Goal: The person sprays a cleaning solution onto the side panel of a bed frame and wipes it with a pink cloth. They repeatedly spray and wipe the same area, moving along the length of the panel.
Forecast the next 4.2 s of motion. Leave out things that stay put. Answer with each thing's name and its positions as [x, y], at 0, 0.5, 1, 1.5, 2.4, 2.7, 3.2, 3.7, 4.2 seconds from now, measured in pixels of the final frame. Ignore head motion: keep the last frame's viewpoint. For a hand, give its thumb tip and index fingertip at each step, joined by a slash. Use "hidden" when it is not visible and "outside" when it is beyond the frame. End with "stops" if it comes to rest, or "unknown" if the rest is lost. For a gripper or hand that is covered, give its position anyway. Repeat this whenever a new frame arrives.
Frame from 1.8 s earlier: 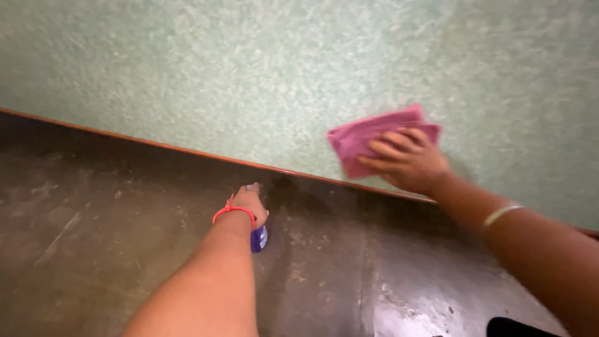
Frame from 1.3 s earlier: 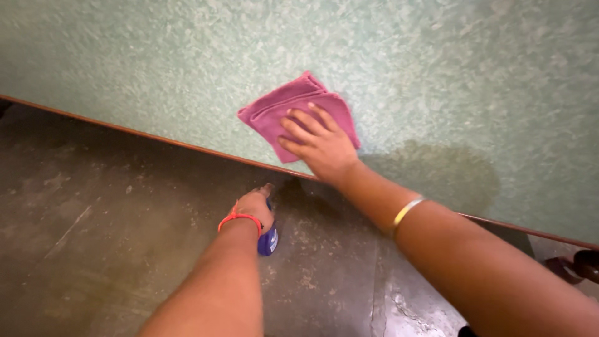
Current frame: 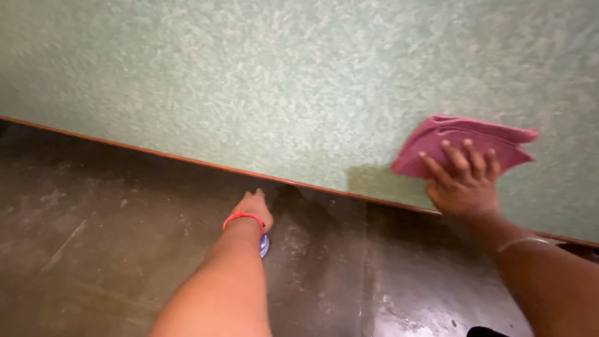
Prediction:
pink cloth: [463, 148] [297, 103] [338, 66] [359, 94] [354, 100] [352, 99] [382, 96] [311, 96] [313, 91]
blue spray bottle: [264, 243] [261, 243] [262, 242] [262, 235] [256, 133] [267, 92] [344, 60] [396, 89] [377, 99]
left hand: [259, 226]/[257, 193] [252, 223]/[248, 188] [253, 214]/[252, 206] [261, 203]/[262, 196] [266, 91]/[256, 81] [273, 30]/[262, 26] outside [431, 32]/[403, 12] [401, 39]/[399, 26]
right hand: [429, 182]/[422, 155] [301, 148]/[272, 117] [322, 113]/[300, 82] [345, 131]/[325, 107] [342, 133]/[319, 107] [331, 136]/[317, 108] [330, 144]/[331, 108] [372, 91]/[349, 74] [380, 91]/[349, 82]

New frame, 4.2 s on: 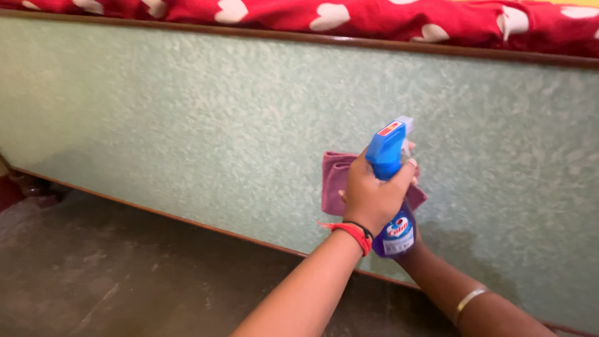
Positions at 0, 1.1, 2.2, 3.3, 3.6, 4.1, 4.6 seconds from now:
pink cloth: [339, 180] [491, 148] [330, 166] [305, 87] [410, 104] [596, 123] [364, 91]
blue spray bottle: [393, 201] [287, 201] [244, 192] [246, 192] [251, 194] [248, 196] [253, 191]
left hand: [410, 159]/[408, 149] [330, 151]/[317, 159] [276, 142]/[267, 149] [270, 137]/[264, 140] [276, 138]/[269, 144] stops
right hand: [396, 184]/[369, 174] [458, 165]/[462, 142] [309, 202]/[293, 174] [274, 141]/[264, 103] [368, 158]/[363, 108] [537, 163]/[570, 112] [323, 142]/[318, 93]

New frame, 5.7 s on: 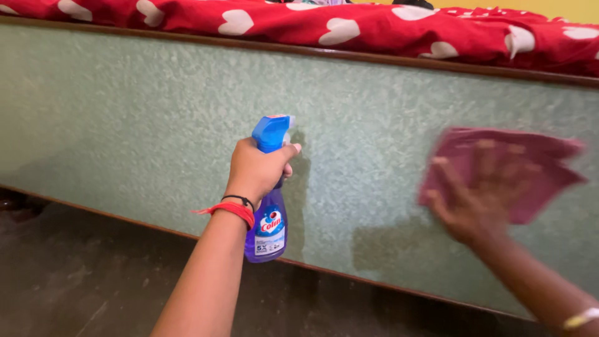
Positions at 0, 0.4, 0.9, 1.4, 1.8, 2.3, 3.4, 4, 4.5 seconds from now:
pink cloth: [498, 174] [330, 237] [477, 184] [484, 187] [309, 239] [363, 131] [331, 196] [359, 245] [386, 199]
blue spray bottle: [269, 195] [243, 201] [264, 211] [269, 202] [239, 212] [235, 206] [244, 214] [280, 216] [286, 212]
left hand: [296, 145]/[289, 150] [269, 149]/[262, 155] [300, 166]/[291, 172] [300, 156]/[292, 163] [266, 157]/[259, 164] [262, 155]/[255, 162] [276, 165]/[267, 171] [314, 171]/[305, 177] [324, 170]/[313, 175]
right hand: [427, 195]/[438, 159] [322, 266]/[301, 246] [440, 217]/[438, 180] [428, 205]/[441, 169] [297, 272]/[278, 251] [324, 157]/[325, 121] [322, 222]/[305, 195] [354, 269]/[335, 246] [375, 227]/[357, 206]

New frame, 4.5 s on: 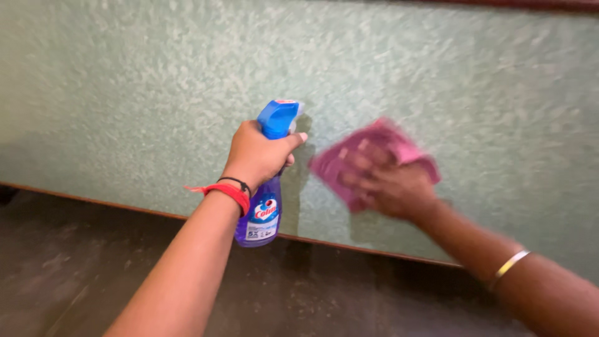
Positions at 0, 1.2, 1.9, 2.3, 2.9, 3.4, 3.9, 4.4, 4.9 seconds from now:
pink cloth: [373, 165] [416, 197] [494, 171] [464, 243] outside outside [518, 131] [386, 134] outside
blue spray bottle: [265, 183] [320, 180] [365, 187] [395, 184] [509, 189] [489, 172] [381, 174] [299, 170] [304, 174]
left hand: [302, 136]/[291, 142] [360, 140]/[347, 144] [407, 154]/[394, 158] [445, 146]/[423, 154] outside/[559, 158] [541, 134]/[498, 137] [422, 128]/[407, 132] [327, 116]/[313, 125] [332, 118]/[319, 125]
right hand: [362, 194]/[343, 174] [407, 217]/[386, 206] [465, 195]/[459, 170] [475, 257]/[444, 242] outside outside [466, 139]/[488, 105] [361, 154]/[354, 122] outside

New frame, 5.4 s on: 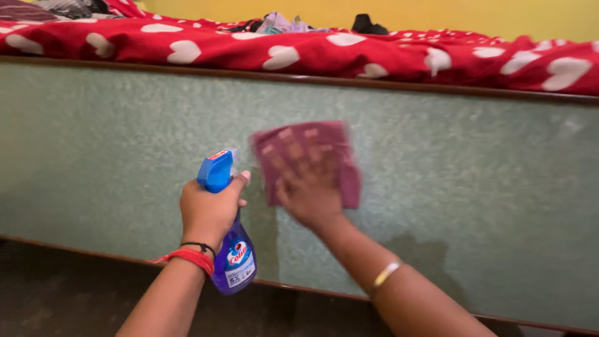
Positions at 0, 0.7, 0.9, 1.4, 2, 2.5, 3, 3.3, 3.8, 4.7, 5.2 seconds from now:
pink cloth: [307, 165] [539, 150] outside [415, 166] [351, 188] outside [445, 177] [318, 225] [407, 193] [489, 165] [345, 252]
blue spray bottle: [229, 230] [272, 248] [289, 257] [272, 295] [267, 300] [305, 300] [297, 299] [286, 293] [279, 297] [310, 291] [306, 295]
left hand: [245, 176]/[236, 188] [296, 193]/[284, 202] [310, 200]/[299, 211] [295, 230]/[277, 239] [287, 236]/[270, 246] [329, 238]/[309, 245] [318, 240]/[299, 247] [309, 243]/[289, 250] [301, 241]/[282, 247] [336, 238]/[314, 244] [330, 244]/[310, 249]
right hand: [280, 182]/[273, 150] [484, 157]/[520, 117] [557, 159]/outside [371, 178]/[376, 144] [334, 217]/[320, 191] [551, 192]/outside [394, 184]/[419, 148] [300, 257]/[285, 234] [386, 219]/[378, 187] [433, 173]/[474, 137] [331, 281]/[308, 269]

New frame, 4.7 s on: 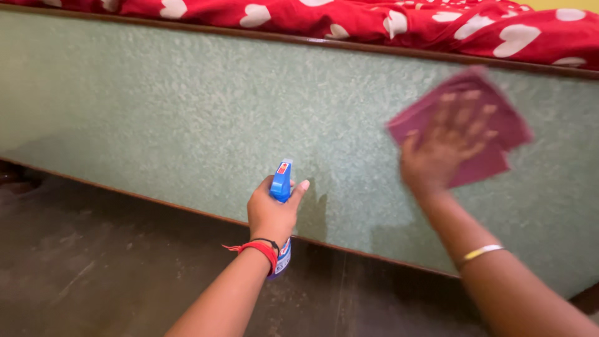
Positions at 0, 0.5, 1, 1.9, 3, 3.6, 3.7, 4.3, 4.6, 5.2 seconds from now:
pink cloth: [461, 128] [330, 205] [451, 134] [436, 106] [569, 186] [395, 162] [364, 178] [409, 164] [549, 152] [449, 137]
blue spray bottle: [281, 223] [279, 226] [271, 224] [266, 216] [290, 222] [283, 225] [282, 227] [285, 227] [287, 223] [271, 224]
left hand: [306, 182]/[290, 188] [302, 188]/[287, 192] [296, 184]/[281, 190] [290, 181]/[275, 187] [311, 174]/[299, 181] [307, 181]/[293, 189] [306, 184]/[291, 191] [310, 184]/[295, 192] [310, 181]/[296, 189] [297, 181]/[282, 188]
right hand: [411, 135]/[448, 100] [315, 228]/[295, 216] [416, 153]/[425, 118] [391, 108]/[429, 70] [521, 170]/[586, 152] [367, 186]/[363, 151] [351, 199]/[335, 172] [384, 182]/[380, 155] [502, 144]/[552, 117] [405, 139]/[438, 104]

